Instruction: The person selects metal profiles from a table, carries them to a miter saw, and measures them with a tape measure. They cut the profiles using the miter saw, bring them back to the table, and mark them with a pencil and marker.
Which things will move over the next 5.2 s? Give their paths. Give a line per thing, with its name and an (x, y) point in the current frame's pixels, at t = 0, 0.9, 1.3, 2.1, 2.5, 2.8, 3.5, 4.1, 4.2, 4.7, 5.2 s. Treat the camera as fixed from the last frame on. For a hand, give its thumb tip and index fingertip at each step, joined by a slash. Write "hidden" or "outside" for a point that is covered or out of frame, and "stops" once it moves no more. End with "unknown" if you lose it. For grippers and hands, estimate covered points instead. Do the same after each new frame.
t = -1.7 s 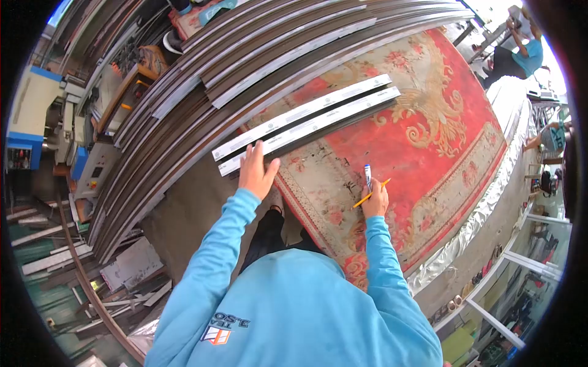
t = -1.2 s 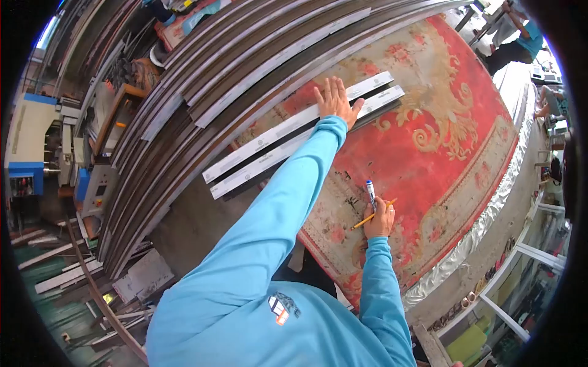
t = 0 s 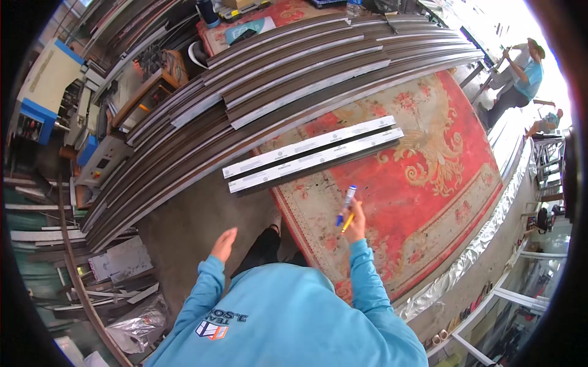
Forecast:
white and blue marker: (348, 200) (325, 222) (413, 210) (360, 231) (357, 225) (352, 223) (341, 204) (334, 166) (334, 157) (317, 137) (316, 137)
yellow pencil: (349, 220) (327, 233) (417, 222) (367, 236) (363, 231) (358, 230) (349, 214) (340, 177) (340, 169) (318, 144) (317, 146)
blue marker cap: (339, 220) (302, 232) (257, 223) (199, 186) (202, 182) (204, 182) hidden hidden hidden hidden hidden
left hand: (233, 232)/(237, 233) (302, 236)/(305, 234) (260, 226)/(260, 224) (185, 174)/(195, 178) (184, 175)/(193, 173) (184, 175)/(195, 173) (213, 186)/(216, 190) (281, 172)/(269, 153) stops
right hand: (344, 210)/(347, 200) (307, 226)/(309, 230) (408, 198)/(403, 206) (354, 225)/(356, 230) (349, 220)/(351, 228) (343, 220)/(347, 226) (334, 199)/(332, 200) (322, 161)/(318, 161) (321, 153)/(318, 153) (303, 140)/(304, 137) (302, 140)/(304, 140)

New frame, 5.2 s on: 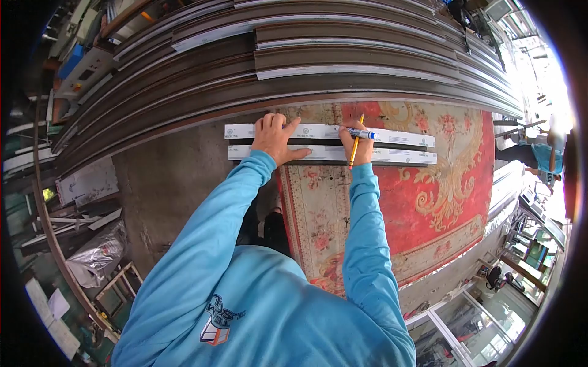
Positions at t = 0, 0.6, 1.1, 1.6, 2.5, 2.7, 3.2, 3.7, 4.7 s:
white and blue marker: (359, 133) (361, 131) (362, 131) (356, 155) (380, 152) (405, 146) (421, 147) (384, 140) (330, 131)
yellow pencil: (356, 143) (358, 142) (360, 144) (356, 166) (377, 163) (401, 157) (419, 156) (382, 152) (327, 141)
right hand: (342, 129)/(343, 128) (343, 127)/(344, 126) (345, 130)/(346, 130) (339, 153)/(341, 151) (361, 146)/(360, 145) (389, 137)/(389, 134) (410, 134)/(409, 131) (365, 132)/(367, 131) (311, 126)/(317, 127)

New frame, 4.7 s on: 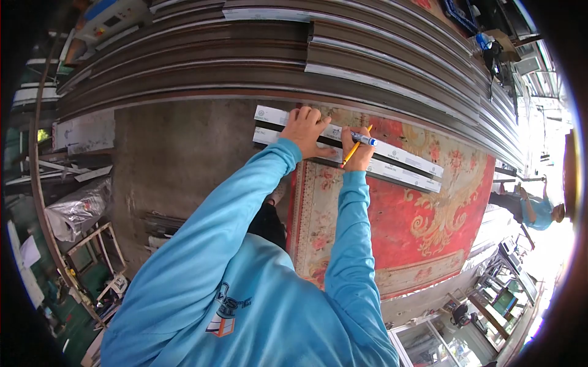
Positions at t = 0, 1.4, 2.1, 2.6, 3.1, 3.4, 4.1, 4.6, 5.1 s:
white and blue marker: (360, 139) (356, 161) (358, 162) (399, 176) (406, 182) (409, 175) (362, 162) stops
yellow pencil: (355, 148) (352, 171) (354, 172) (394, 186) (402, 189) (403, 184) (358, 172) stops
left hand: (330, 153)/(328, 118) (330, 137)/(328, 119) unknown
right hand: (344, 129)/(348, 132) (341, 151)/(345, 154) (343, 154)/(346, 157) (389, 161)/(387, 164) (399, 167)/(397, 170) (399, 162)/(398, 165) (345, 154)/(348, 156) stops

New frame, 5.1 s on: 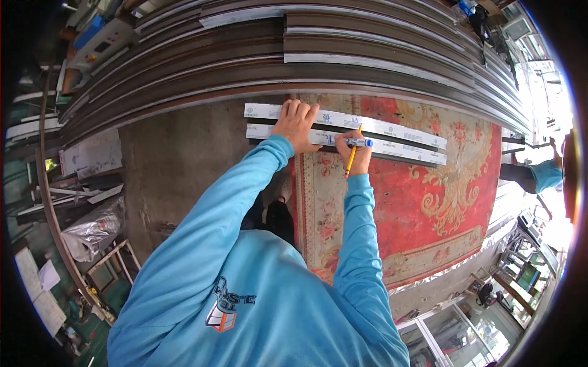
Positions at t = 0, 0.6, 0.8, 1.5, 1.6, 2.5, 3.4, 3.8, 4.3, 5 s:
white and blue marker: (356, 142) (398, 150) (409, 153) (410, 152) (412, 151) (417, 126) (414, 141) (426, 148) hidden hidden
yellow pencil: (353, 153) (395, 159) (405, 163) (407, 162) (409, 160) (414, 137) (412, 151) (422, 157) hidden hidden
right hand: (338, 136)/(342, 138) (384, 137)/(383, 138) (398, 140)/(396, 141) (399, 142)/(397, 142) (398, 141)/(397, 139) (403, 122)/(404, 122) (401, 138)/(401, 140) (411, 140)/(409, 141) (414, 137)/(416, 131) (308, 143)/(310, 134)

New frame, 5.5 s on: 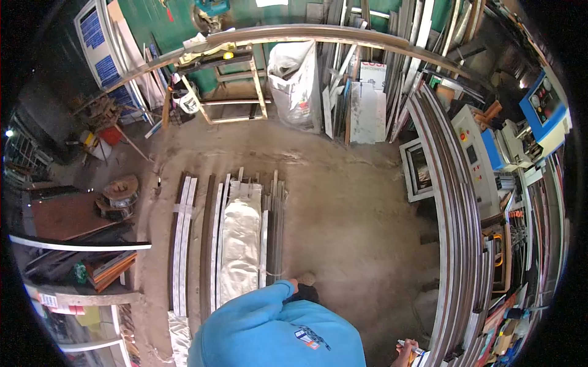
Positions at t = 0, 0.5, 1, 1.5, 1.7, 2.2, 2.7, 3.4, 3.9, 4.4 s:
white and blue marker: (412, 348) (416, 340) (404, 347) (401, 355) (400, 360) outside outside stops
yellow pencil: (411, 356) (407, 355) (403, 355) (399, 363) outside outside outside stops
left hand: (295, 288)/(292, 288) (299, 273)/(296, 274) (299, 279)/(297, 277) (306, 273)/(305, 272) (302, 280)/(299, 278) (314, 283)/(313, 282) (351, 311)/(349, 308) (370, 317)/(368, 314) (366, 316)/(364, 313) (370, 319)/(368, 315)
right hand: (403, 343)/(404, 341) (404, 332)/(405, 331) (401, 339)/(400, 340) (400, 346)/(401, 343) (399, 351)/(399, 348) outside/(414, 364) outside stops

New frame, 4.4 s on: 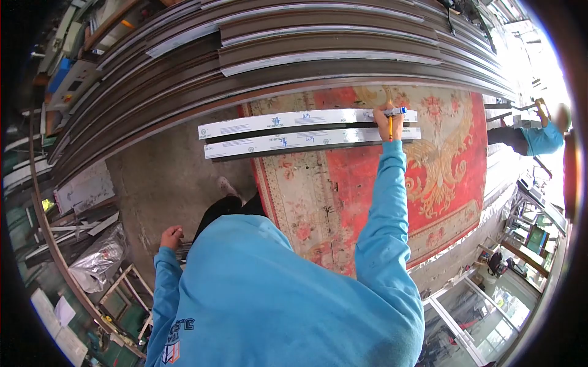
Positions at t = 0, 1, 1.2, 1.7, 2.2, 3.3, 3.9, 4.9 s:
white and blue marker: (393, 111) (393, 122) (389, 131) (391, 129) (392, 130) (262, 186) (319, 195) (325, 214)
yellow pencil: (390, 123) (391, 133) (387, 141) (389, 141) (389, 141) (265, 204) (309, 199) (280, 138)
blue marker cap: hidden hidden hidden hidden hidden (230, 192) (300, 207) (307, 218)
short metal profile with white film: (310, 117) (310, 117) (310, 117) (310, 117) (310, 117) (310, 117) (318, 119) (325, 110)
short metal profile with white film: (314, 139) (314, 139) (314, 139) (314, 139) (314, 139) (314, 139) (320, 139) (330, 122)
left hand: (180, 229)/(181, 227) (182, 230)/(183, 227) (183, 231)/(184, 229) (184, 227)/(185, 224) (184, 229)/(185, 226) (234, 201)/(236, 182) (221, 143)/(217, 119) (224, 137)/(223, 124)
right hand: (375, 109)/(376, 111) (378, 119)/(377, 120) (372, 127)/(372, 129) (374, 126)/(374, 128) (375, 127)/(376, 130) (236, 195)/(242, 188) (306, 193)/(315, 203) (281, 128)/(282, 130)

